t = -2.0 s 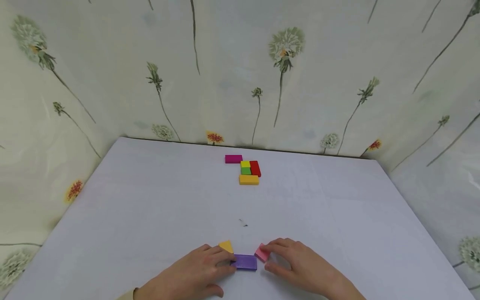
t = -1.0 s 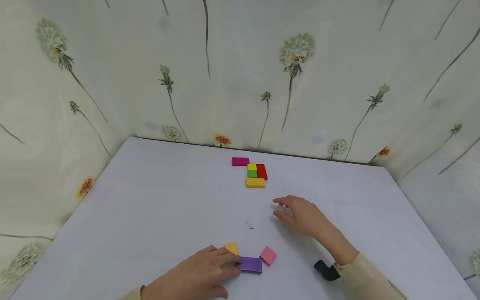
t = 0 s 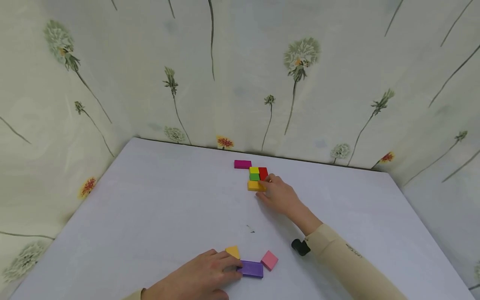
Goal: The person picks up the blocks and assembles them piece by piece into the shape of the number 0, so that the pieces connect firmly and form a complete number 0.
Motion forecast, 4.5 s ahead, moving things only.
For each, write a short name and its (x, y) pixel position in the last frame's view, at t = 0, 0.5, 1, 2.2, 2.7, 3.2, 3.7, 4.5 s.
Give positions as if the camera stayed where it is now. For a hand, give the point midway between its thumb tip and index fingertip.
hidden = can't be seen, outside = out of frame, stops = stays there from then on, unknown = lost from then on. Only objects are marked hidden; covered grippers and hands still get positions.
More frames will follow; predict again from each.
long orange-yellow block: (257, 186) (256, 188) (255, 190) (257, 192) (265, 195) (271, 192) (276, 198) (278, 213)
right hand: (266, 188) (266, 188) (265, 187) (261, 191) (270, 189) (277, 185) (283, 189) (284, 205)

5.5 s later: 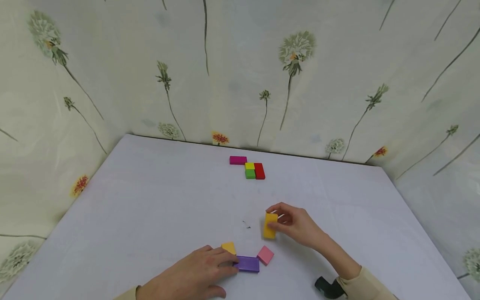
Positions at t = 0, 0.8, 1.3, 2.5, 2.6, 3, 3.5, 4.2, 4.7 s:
left hand: (242, 279) (243, 280) (243, 279) (245, 279) (245, 278) (247, 279) (250, 250) (257, 193) (262, 182)
right hand: (275, 217) (276, 222) (274, 224) (263, 264) (261, 268) (263, 272) (263, 275) stops

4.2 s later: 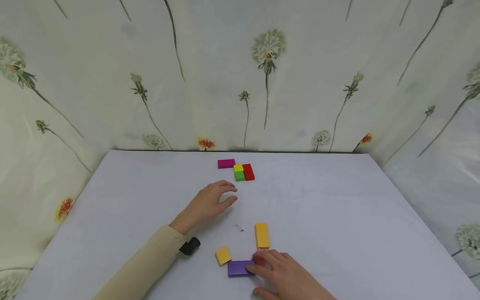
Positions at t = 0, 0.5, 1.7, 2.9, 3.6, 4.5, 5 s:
green square block: (239, 176) (239, 176) (238, 178) (239, 180) (236, 182) (230, 196) (222, 211)
left hand: (246, 194) (250, 182) (251, 179) (252, 179) (250, 178) (244, 192) (237, 208)

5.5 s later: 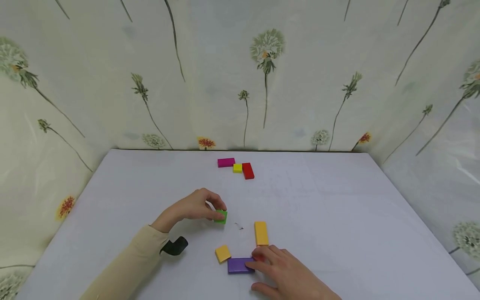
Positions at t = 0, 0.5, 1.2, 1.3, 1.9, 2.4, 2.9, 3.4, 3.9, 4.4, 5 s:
green square block: (221, 217) (217, 205) (218, 188) stops
long magenta block: (227, 163) (227, 163) (227, 163) (227, 163) (227, 163) (227, 162) (226, 162) (218, 157) (217, 163) (217, 173) (219, 194)
left hand: (235, 212) (231, 201) (230, 183) (230, 182) (229, 162) (235, 162) (235, 162) (231, 152) (228, 158) (228, 168) (230, 189)

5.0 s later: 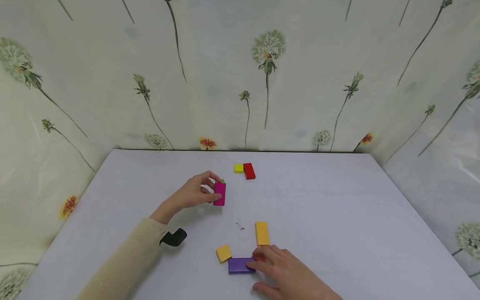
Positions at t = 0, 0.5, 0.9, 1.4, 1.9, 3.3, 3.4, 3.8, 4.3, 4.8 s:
long magenta block: (220, 194) (220, 210) (222, 217) (222, 219) (223, 228) (223, 232) stops
left hand: (231, 189) (232, 204) (233, 210) (232, 213) (234, 221) (223, 190) (224, 187) (229, 181) stops

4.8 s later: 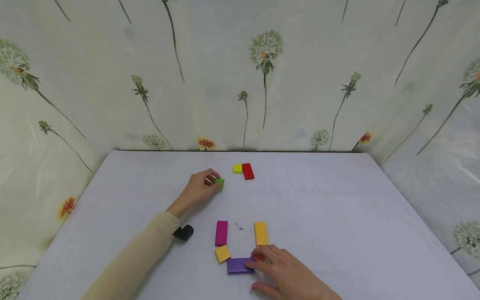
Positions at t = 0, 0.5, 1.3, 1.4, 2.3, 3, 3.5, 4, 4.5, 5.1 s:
green square block: (219, 183) (223, 194) (226, 211) stops
left hand: (230, 181) (233, 190) (237, 207) (237, 207) (238, 209) (231, 211) (236, 269) (235, 277) stops
right hand: (256, 274) (255, 274) (255, 274) (255, 274) (256, 274) (256, 273) (255, 273) (254, 271) (261, 210) (241, 168)

